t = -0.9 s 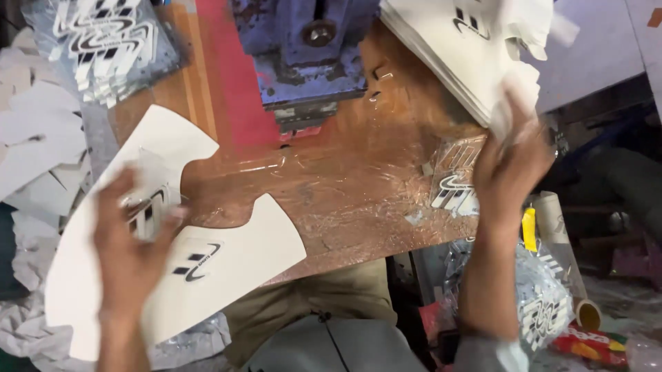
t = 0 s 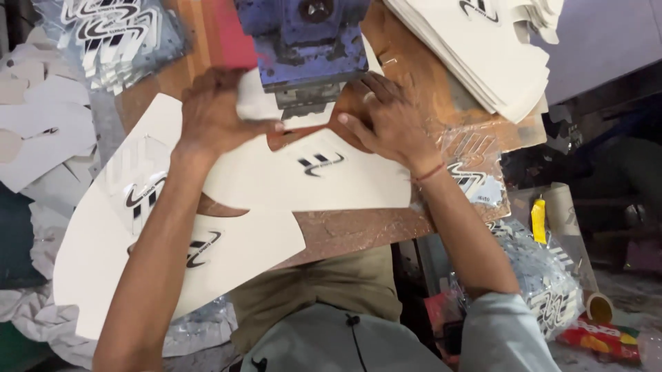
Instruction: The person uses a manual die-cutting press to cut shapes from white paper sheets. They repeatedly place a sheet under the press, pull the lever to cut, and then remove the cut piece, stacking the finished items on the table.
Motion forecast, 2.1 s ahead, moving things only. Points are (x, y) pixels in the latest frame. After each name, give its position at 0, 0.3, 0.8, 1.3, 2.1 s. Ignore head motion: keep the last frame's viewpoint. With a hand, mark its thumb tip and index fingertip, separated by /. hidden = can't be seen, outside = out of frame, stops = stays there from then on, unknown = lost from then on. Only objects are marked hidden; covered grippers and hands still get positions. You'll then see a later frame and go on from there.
white U-shaped sheet with black logo: (264, 157) (262, 164) (245, 157) stops
clear film with black and white logo: (469, 170) (469, 170) (491, 190) (248, 179) hidden
left hand: (278, 126)/(243, 66) (288, 135)/(243, 82) (287, 174)/(270, 130) (287, 173)/(269, 129) (295, 168)/(266, 123)
right hand: (343, 116)/(361, 87) (352, 103)/(363, 86) (502, 193)/(520, 186) (295, 163)/(288, 145) (329, 112)/(333, 94)

